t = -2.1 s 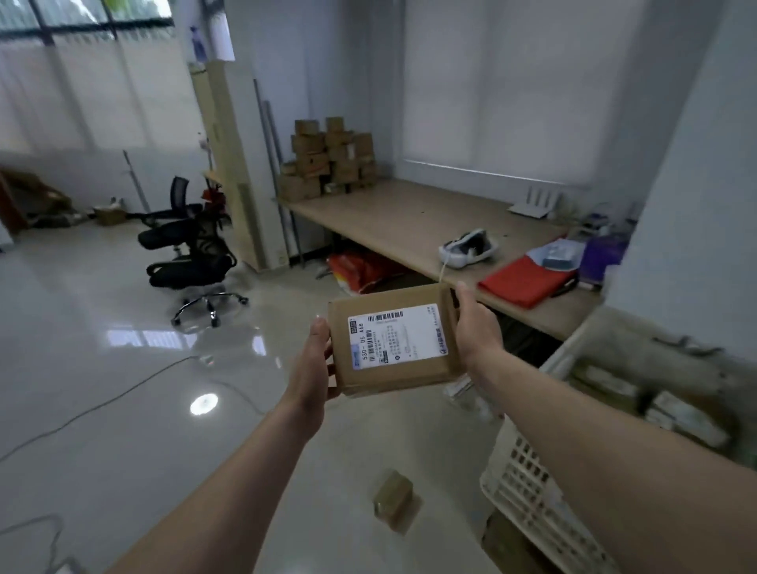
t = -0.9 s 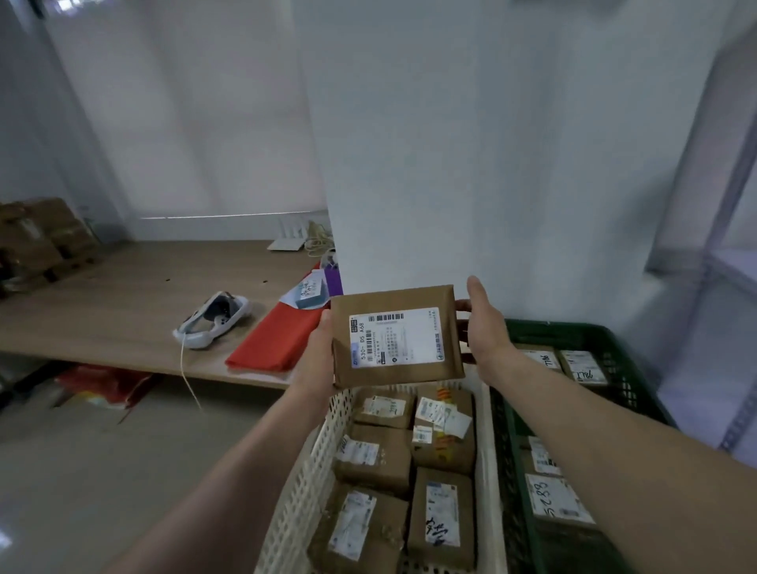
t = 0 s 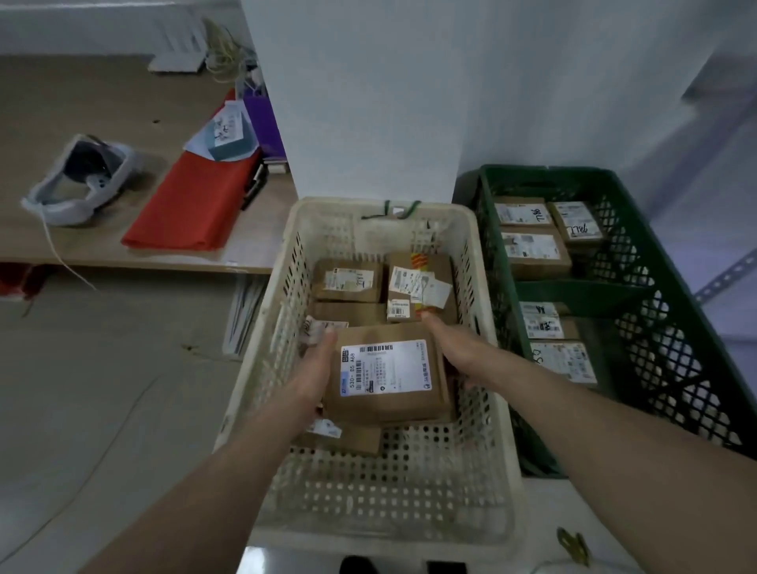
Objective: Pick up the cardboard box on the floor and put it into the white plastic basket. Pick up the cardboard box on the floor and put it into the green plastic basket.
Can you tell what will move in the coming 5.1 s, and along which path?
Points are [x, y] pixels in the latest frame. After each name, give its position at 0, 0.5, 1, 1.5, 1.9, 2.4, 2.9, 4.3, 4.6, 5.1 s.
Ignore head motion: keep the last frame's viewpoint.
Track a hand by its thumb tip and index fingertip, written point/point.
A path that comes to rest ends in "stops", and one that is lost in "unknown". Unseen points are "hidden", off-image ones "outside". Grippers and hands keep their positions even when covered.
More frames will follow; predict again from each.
flat cardboard box with white shipping label: [386, 373] [421, 441] [418, 458] [422, 455] [417, 451] [419, 444] [424, 464] [430, 476] stops
left hand: [334, 319]/[355, 352] [384, 435]/[381, 470] [384, 462]/[374, 482] [387, 464]/[380, 491] [383, 457]/[376, 488] [381, 452]/[369, 480] [400, 473]/[395, 489] [293, 347]/[317, 364] [158, 393]/[210, 372] unknown
right hand: [421, 307]/[426, 335] [402, 361]/[412, 375] [399, 394]/[401, 394] [416, 396]/[403, 397] [413, 389]/[394, 382] [411, 381]/[396, 385] [409, 413]/[395, 404] [421, 276]/[408, 296] [409, 241]/[392, 249] outside

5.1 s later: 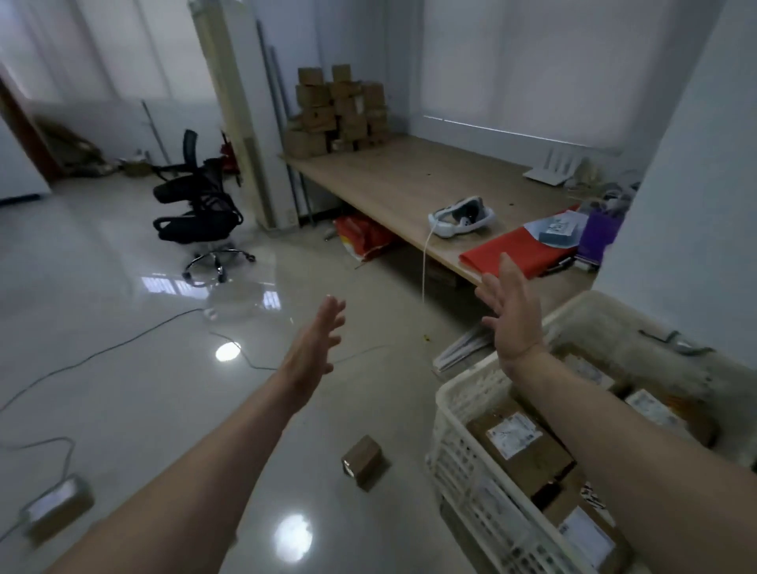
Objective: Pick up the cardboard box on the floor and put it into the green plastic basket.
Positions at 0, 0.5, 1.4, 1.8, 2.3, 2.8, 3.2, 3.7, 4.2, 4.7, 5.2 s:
large taped cardboard box with label and white note: hidden outside outside outside outside outside outside outside outside [61, 376] [304, 304]
left hand: [333, 285]/[344, 297] outside unknown
right hand: [502, 259]/[500, 253] [88, 418]/[188, 302] outside outside outside/[0, 452] outside/[31, 505] outside/[55, 559] outside outside [101, 320]/[99, 343] [374, 246]/[357, 279]

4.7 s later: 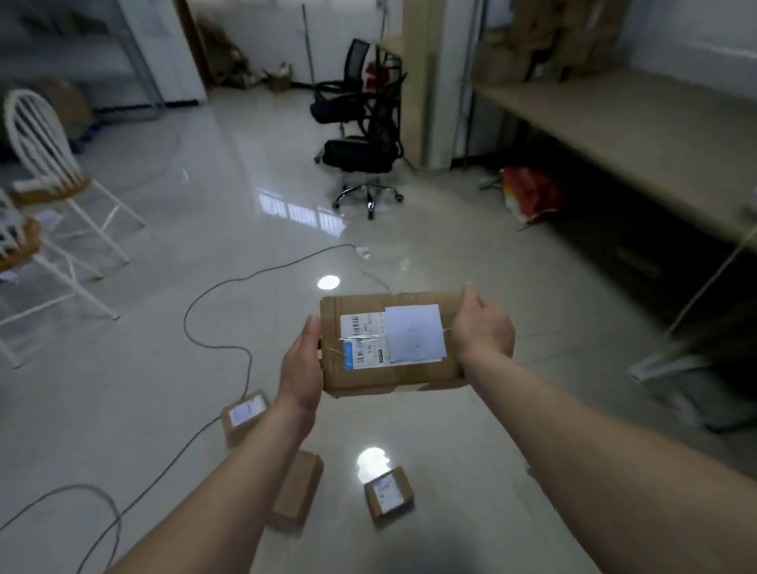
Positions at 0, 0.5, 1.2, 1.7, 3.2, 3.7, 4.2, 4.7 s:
large taped cardboard box with label and white note: [395, 341] outside outside outside outside outside outside outside
left hand: [311, 321]/[346, 338] outside outside outside outside outside outside outside
right hand: [474, 286]/[459, 314] outside unknown

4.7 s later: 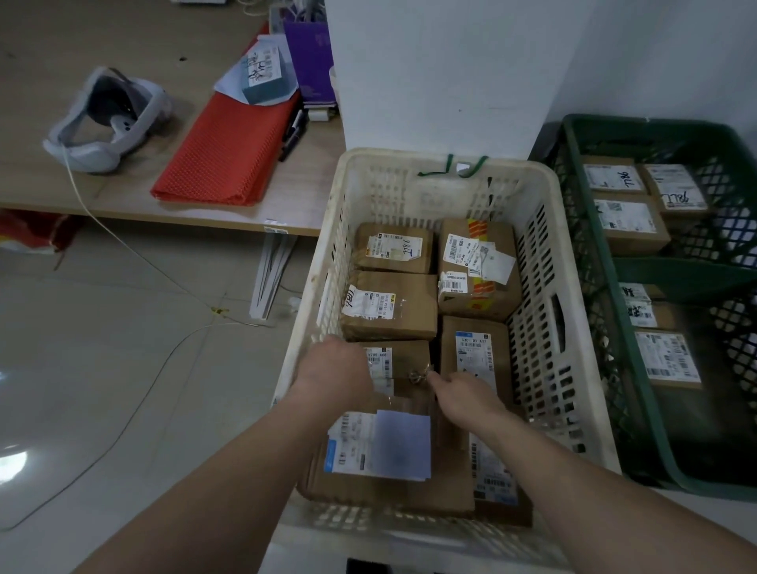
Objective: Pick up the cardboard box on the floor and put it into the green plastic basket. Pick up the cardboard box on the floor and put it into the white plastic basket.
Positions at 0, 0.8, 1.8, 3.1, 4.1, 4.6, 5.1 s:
cardboard box tied with string: [388, 369] [386, 388] [388, 372] [367, 430] hidden hidden hidden
left hand: [360, 371]/[351, 373] [365, 343]/[374, 350] [389, 380]/[374, 369] [163, 439]/[172, 397] unknown
right hand: [428, 368]/[437, 403] [426, 343]/[421, 353] [410, 375]/[421, 370] [352, 316]/[350, 313] unknown

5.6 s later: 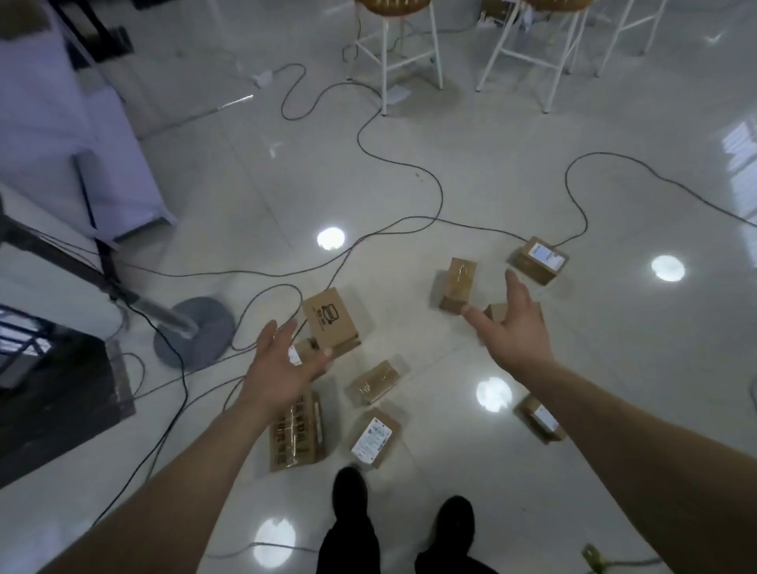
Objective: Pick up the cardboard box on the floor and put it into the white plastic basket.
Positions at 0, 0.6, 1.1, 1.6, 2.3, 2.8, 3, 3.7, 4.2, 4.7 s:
small cardboard box with white and blue label: [375, 382] [375, 382] [374, 378] [351, 357] [523, 293] outside hidden hidden hidden hidden
left hand: [328, 348]/[293, 318] [355, 378]/[335, 374] [372, 389]/[372, 383] [332, 354]/[337, 354] [478, 259]/[512, 263] outside unknown
right hand: [464, 305]/[510, 269] [403, 350]/[426, 332] [377, 374]/[383, 373] [367, 339]/[367, 343] [609, 286]/[565, 291] outside unknown

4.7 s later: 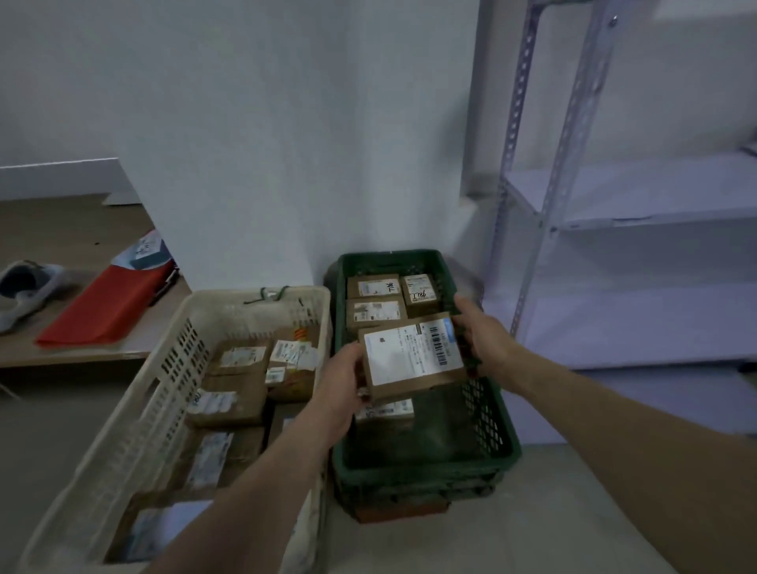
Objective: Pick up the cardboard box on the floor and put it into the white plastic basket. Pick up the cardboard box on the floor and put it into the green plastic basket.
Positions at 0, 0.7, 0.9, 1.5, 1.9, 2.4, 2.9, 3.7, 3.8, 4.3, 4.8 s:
small cardboard box with white and blue label: [413, 355] [397, 433] [398, 441] [391, 450] [391, 450] hidden hidden hidden hidden hidden hidden
left hand: [364, 347]/[388, 353] [376, 404]/[362, 416] [384, 408]/[360, 419] [382, 409]/[376, 409] [311, 367]/[319, 376] [161, 549]/[50, 557] unknown
right hand: [454, 292]/[432, 326] [419, 387]/[413, 408] [415, 393]/[414, 414] [406, 385]/[408, 412] [362, 326]/[359, 342] [181, 518]/[172, 411] outside unknown

